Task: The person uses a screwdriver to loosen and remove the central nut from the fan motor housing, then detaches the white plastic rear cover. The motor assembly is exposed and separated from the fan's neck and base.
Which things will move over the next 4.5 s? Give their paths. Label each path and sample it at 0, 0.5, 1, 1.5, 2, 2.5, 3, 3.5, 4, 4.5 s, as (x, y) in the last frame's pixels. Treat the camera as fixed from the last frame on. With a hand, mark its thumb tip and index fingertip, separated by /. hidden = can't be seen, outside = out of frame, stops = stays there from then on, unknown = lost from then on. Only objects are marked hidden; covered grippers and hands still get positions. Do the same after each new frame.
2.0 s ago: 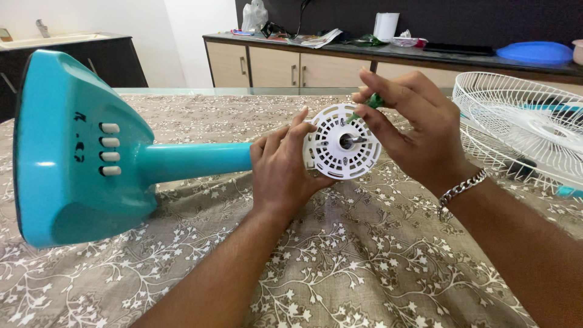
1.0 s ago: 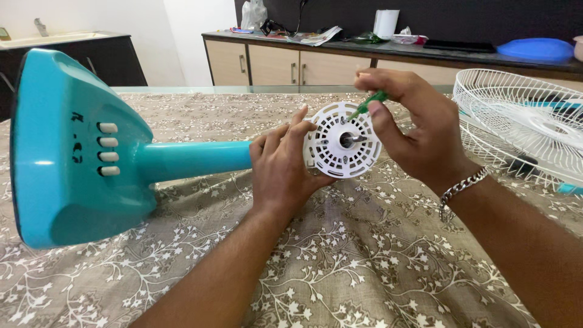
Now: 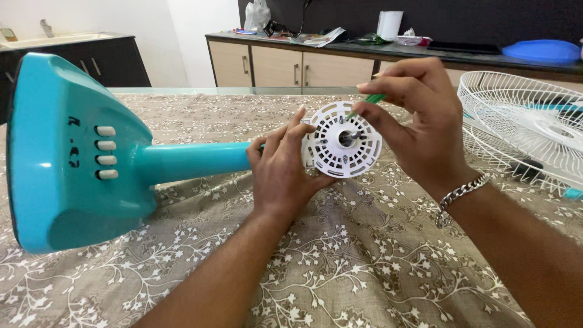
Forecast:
green screwdriver: (366, 104) (365, 105) (365, 105) (362, 108) (368, 105) (364, 99) (365, 104) (394, 90) (353, 113) (346, 107)
right hand: (360, 103)/(364, 82) (360, 105)/(358, 77) (367, 104)/(363, 74) (358, 112)/(361, 93) (358, 105)/(359, 72) (366, 100)/(363, 71) (355, 106)/(355, 74) (367, 94)/(375, 114) (334, 123)/(364, 134) (342, 127)/(348, 112)

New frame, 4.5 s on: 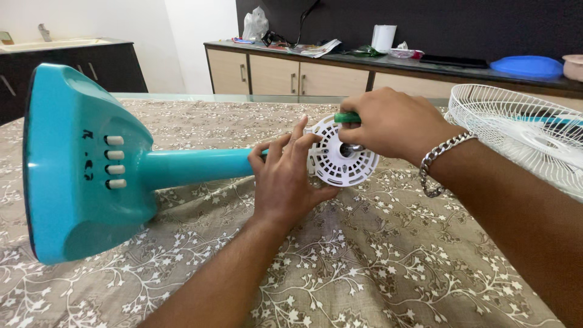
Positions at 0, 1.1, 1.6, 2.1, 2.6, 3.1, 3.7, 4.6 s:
green screwdriver: (347, 118) (449, 181) (448, 131) (390, 119) (377, 141) (359, 149) stops
round white slotted motor cover: (343, 151) (344, 152) (343, 149) (338, 141) stops
left hand: (337, 195)/(315, 136) (341, 197)/(315, 136) (342, 192)/(307, 136) (338, 184)/(300, 133) (338, 183)/(298, 132) (346, 190)/(306, 140) (346, 189)/(295, 127) (343, 186)/(294, 125)
right hand: (343, 136)/(349, 122) (433, 190)/(444, 187) (458, 102)/(443, 129) (386, 121)/(378, 120) (364, 149)/(374, 136) (348, 163)/(351, 141) (356, 164)/(352, 141) (357, 166)/(350, 141)

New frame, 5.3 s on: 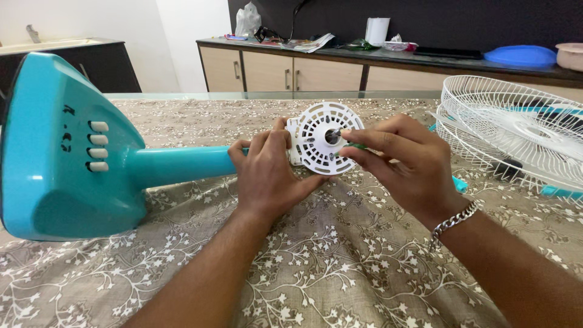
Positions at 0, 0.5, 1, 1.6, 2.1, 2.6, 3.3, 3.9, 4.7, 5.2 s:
right hand: (346, 157)/(345, 137) (342, 166)/(331, 145) (341, 163)/(333, 148) (349, 150)/(344, 124) (346, 158)/(339, 132) (343, 158)/(339, 129) (351, 150)/(341, 124) (347, 155)/(338, 123) (342, 156)/(337, 126) (339, 160)/(334, 132)

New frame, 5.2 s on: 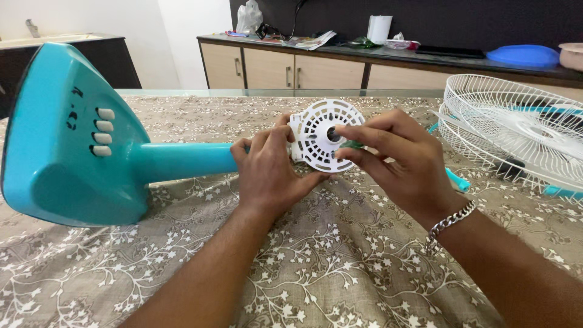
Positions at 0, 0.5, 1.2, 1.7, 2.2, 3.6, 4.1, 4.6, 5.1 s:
green screwdriver: (351, 145) (346, 146) (354, 127) (347, 120) (352, 118) (361, 126) (351, 126) (350, 122) (340, 124)
teal table fan body: (157, 161) (155, 163) (162, 165) (157, 172) (158, 171) (160, 170) (158, 171) stops
round white slotted motor cover: (332, 136) (330, 136) (326, 127) (326, 127) (326, 125) (328, 127) (327, 128) stops
left hand: (333, 178)/(285, 116) (333, 180)/(289, 121) (331, 173)/(299, 96) (330, 171)/(300, 96) (331, 170)/(300, 96) (329, 174)/(304, 95) (326, 174)/(302, 96) stops
right hand: (342, 158)/(337, 130) (343, 155)/(337, 130) (344, 140)/(343, 108) (347, 126)/(337, 98) (348, 123)/(343, 98) (348, 138)/(355, 112) (340, 139)/(335, 117) (342, 135)/(339, 107) (341, 132)/(334, 107)

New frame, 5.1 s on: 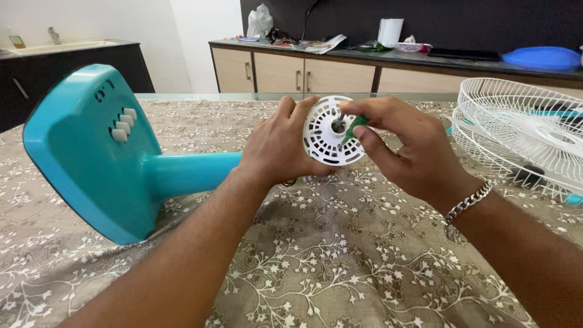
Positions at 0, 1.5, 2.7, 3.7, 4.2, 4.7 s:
green screwdriver: (353, 128) (358, 121) (373, 117) (356, 125) (363, 124) (359, 131)
left hand: (339, 176)/(311, 99) (338, 177)/(315, 98) (338, 178)/(315, 99) (338, 174)/(312, 100) (336, 177)/(312, 100) (332, 175)/(322, 88)
right hand: (354, 136)/(347, 111) (355, 132)/(352, 102) (369, 118)/(383, 90) (351, 138)/(348, 109) (356, 138)/(355, 102) (356, 146)/(355, 117)

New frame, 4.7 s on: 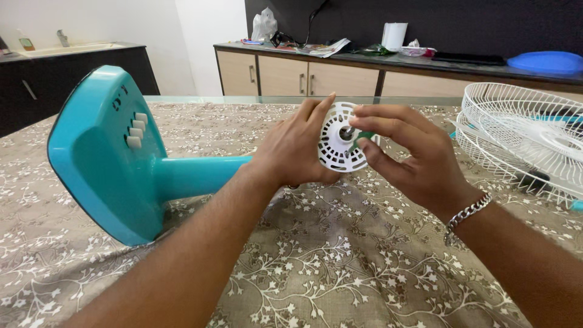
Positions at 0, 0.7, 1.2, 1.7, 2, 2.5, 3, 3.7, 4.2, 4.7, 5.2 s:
green screwdriver: (363, 137) (388, 130) (382, 128) (429, 102) (398, 153) (423, 136) (395, 127) (384, 136) (403, 149) (436, 138) (390, 165)
round white slotted motor cover: (345, 138) (346, 134) (346, 135) (347, 139) (352, 151) (356, 177) (358, 187) (352, 192) (354, 198) stops
left hand: (336, 180)/(327, 94) (335, 178)/(329, 96) (335, 181)/(329, 99) (337, 186)/(331, 100) (339, 192)/(349, 113) (340, 211)/(358, 143) (334, 212)/(359, 143) (352, 178)/(359, 153) (348, 195)/(343, 175) (351, 197)/(339, 186) (345, 194)/(333, 183)
right hand: (360, 151)/(359, 123) (391, 128)/(396, 100) (385, 119)/(391, 104) (406, 102)/(401, 104) (371, 143)/(375, 157) (444, 103)/(428, 116) (418, 90)/(406, 102) (386, 112)/(387, 122) (420, 122)/(411, 136) (432, 97)/(434, 114) (368, 172)/(362, 141)

